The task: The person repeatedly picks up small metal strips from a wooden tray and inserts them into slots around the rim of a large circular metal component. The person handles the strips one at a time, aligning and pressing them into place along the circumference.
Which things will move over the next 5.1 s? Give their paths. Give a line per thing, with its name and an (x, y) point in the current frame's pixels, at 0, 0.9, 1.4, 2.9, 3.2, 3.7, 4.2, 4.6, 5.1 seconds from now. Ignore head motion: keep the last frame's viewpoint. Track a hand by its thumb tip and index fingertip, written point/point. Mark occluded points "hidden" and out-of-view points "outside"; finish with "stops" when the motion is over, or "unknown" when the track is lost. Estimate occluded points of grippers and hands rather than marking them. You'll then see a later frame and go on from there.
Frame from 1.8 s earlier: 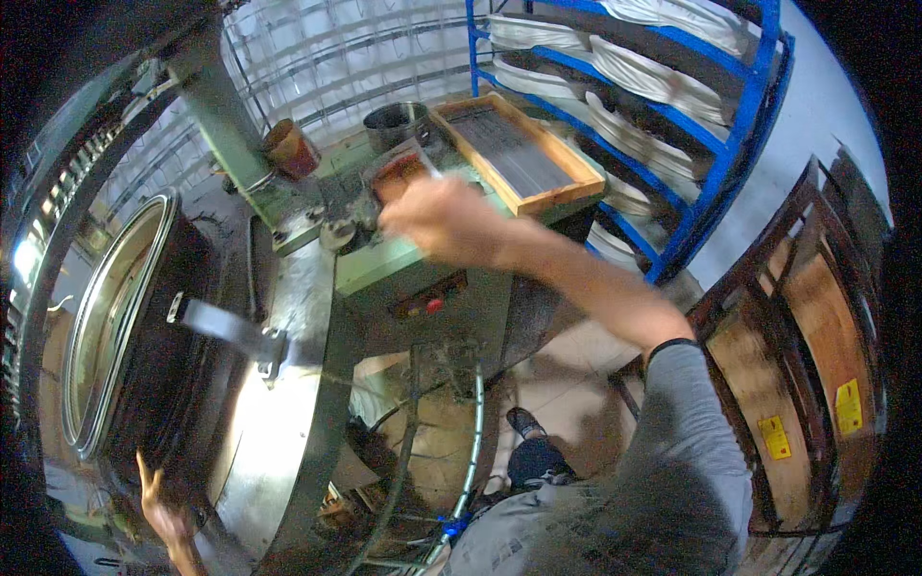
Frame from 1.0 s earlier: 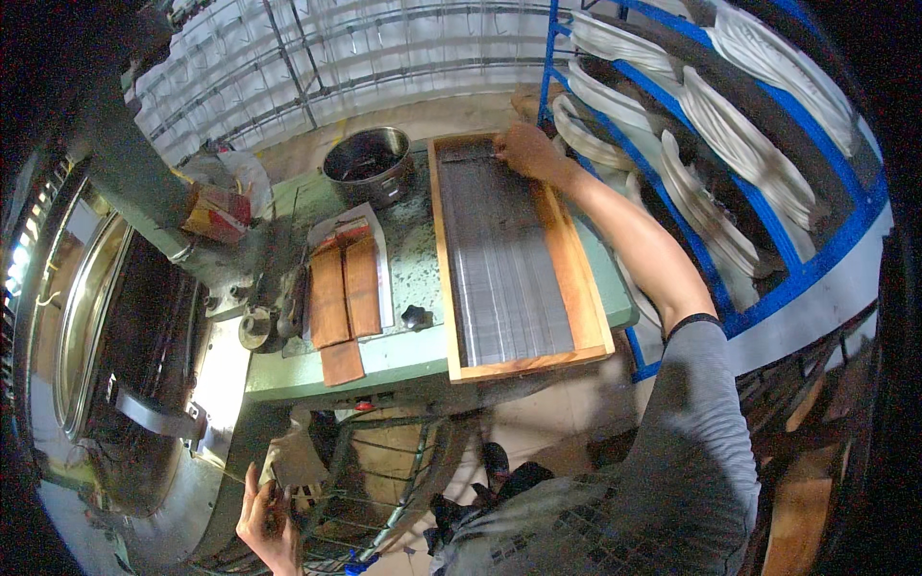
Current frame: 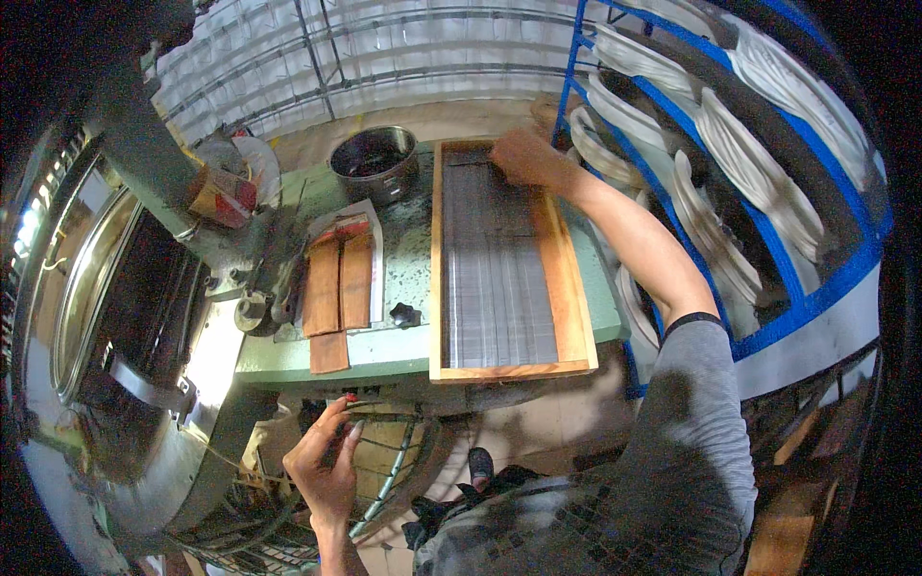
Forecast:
bunch of thin metal strips: hidden (429, 284) (271, 509) (197, 563) (182, 552) (186, 562) (179, 564) (181, 562) (184, 554)
left hand: (353, 428)/(345, 413) (357, 355)/(335, 322) (257, 506)/(246, 486) (201, 572)/(199, 561) (181, 553)/(183, 544) (187, 566)/(188, 556) (183, 571)/(181, 562) (182, 565)/(182, 556) (189, 566)/(188, 549)
right hand: (502, 164)/(504, 157) (445, 298)/(444, 281) (303, 525)/(302, 515) (187, 554)/(191, 549) (174, 545)/(177, 541) (176, 543)/(181, 540) (169, 554)/(178, 556) (170, 551)/(176, 548) (171, 539)/(175, 536)

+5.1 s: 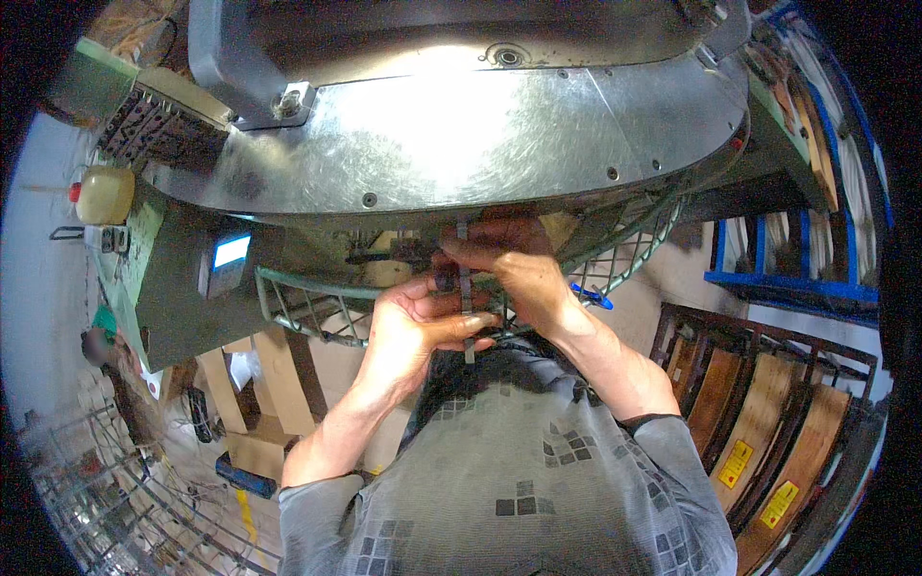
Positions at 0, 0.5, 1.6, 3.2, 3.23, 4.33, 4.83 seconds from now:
bunch of thin metal strips: (467, 291) (547, 321) (668, 375) (595, 42) (580, 32) outside outside
left hand: (477, 320)/(473, 279) (543, 351)/(544, 318) (658, 394)/(659, 365) (597, 18)/(578, 0) (577, 5)/outside outside outside
right hand: (450, 254)/(447, 248) (562, 280)/(552, 272) (690, 351)/(677, 341) (601, 82)/(591, 61) (588, 64)/(577, 48) outside outside

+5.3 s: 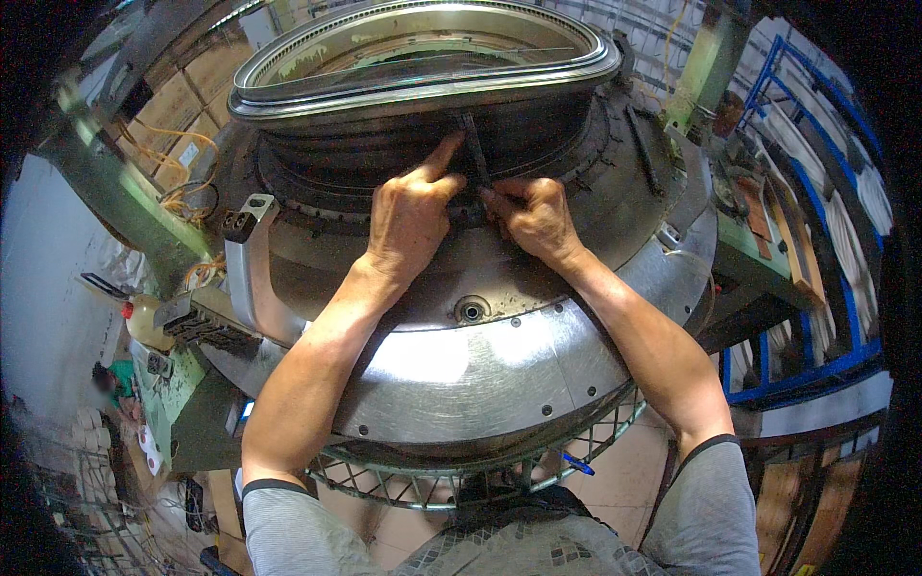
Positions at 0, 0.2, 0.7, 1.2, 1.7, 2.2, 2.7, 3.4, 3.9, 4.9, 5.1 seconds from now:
bunch of thin metal strips: (477, 151) (476, 152) (476, 151) (477, 152) (478, 151) (478, 151) (477, 152) (478, 152) (478, 153) (471, 160) (472, 188)
left hand: (433, 194)/(457, 183) (434, 193)/(458, 181) (433, 198)/(453, 190) (431, 199)/(455, 187) (431, 200)/(456, 188) (431, 199)/(456, 191) (433, 202)/(458, 192) (436, 199)/(454, 194) (432, 199)/(447, 196) (426, 191)/(467, 150) (436, 199)/(458, 182)
right hand: (486, 195)/(488, 197) (484, 193)/(486, 192) (488, 196)/(487, 195) (488, 194)/(488, 195) (489, 197)/(489, 198) (488, 195)/(489, 195) (486, 195)/(490, 197) (489, 195)/(493, 202) (488, 195)/(491, 190) (491, 208)/(489, 201) (487, 230)/(496, 227)

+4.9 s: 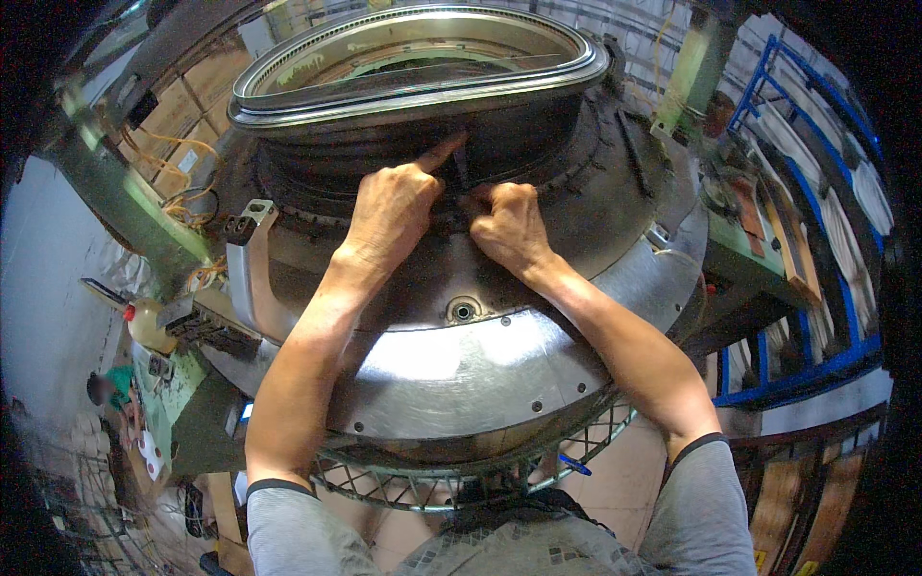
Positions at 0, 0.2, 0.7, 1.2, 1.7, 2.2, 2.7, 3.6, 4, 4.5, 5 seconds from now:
bunch of thin metal strips: (462, 166) (463, 193) (463, 161) (458, 152) (459, 159) (459, 166) (460, 174) (478, 156) stops
left hand: (419, 197)/(458, 156) (428, 204)/(450, 188) (414, 191)/(422, 189) (408, 176)/(415, 178) (411, 173)/(453, 118) (408, 180)/(445, 134) (466, 171)/(461, 157) (460, 211)/(471, 181) stops
right hand: (483, 212)/(481, 206) (478, 233)/(487, 230) (475, 203)/(475, 203) (463, 163)/(465, 159) (472, 163)/(485, 159) (460, 148)/(448, 143) (475, 210)/(476, 215) (497, 201)/(488, 199) (494, 199)/(490, 200) stops

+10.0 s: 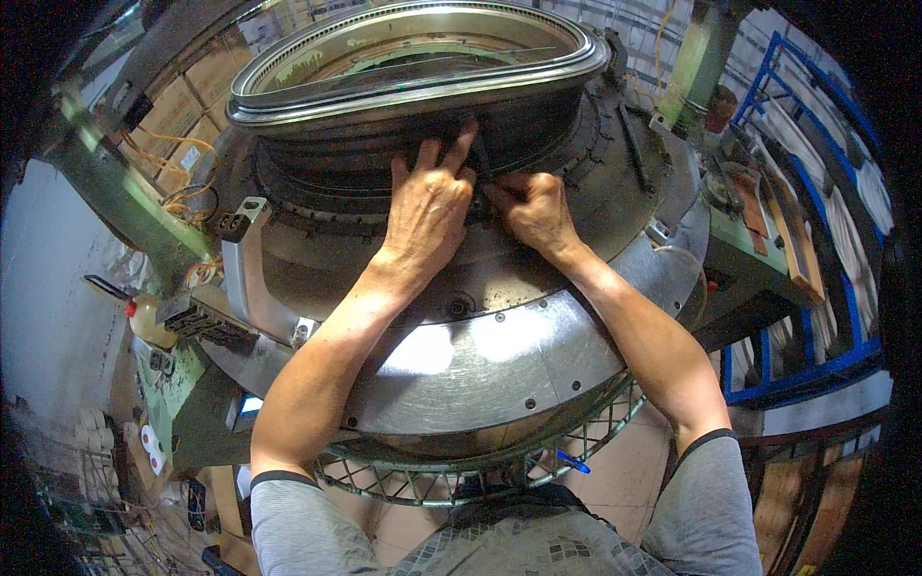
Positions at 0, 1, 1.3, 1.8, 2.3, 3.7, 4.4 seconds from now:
bunch of thin metal strips: (481, 153) (482, 153) (481, 153) (476, 185) (472, 149) hidden hidden
left hand: (449, 203)/(453, 191) (446, 210)/(457, 192) (443, 209)/(453, 190) (441, 208)/(442, 206) (435, 195)/(461, 138) (422, 192)/(452, 143) (440, 184)/(470, 120)
right hand: (489, 191)/(491, 185) (489, 192)/(492, 186) (490, 193)/(492, 187) (496, 218)/(501, 219) (477, 179)/(484, 181) (473, 173)/(476, 166) (488, 154)/(488, 152)

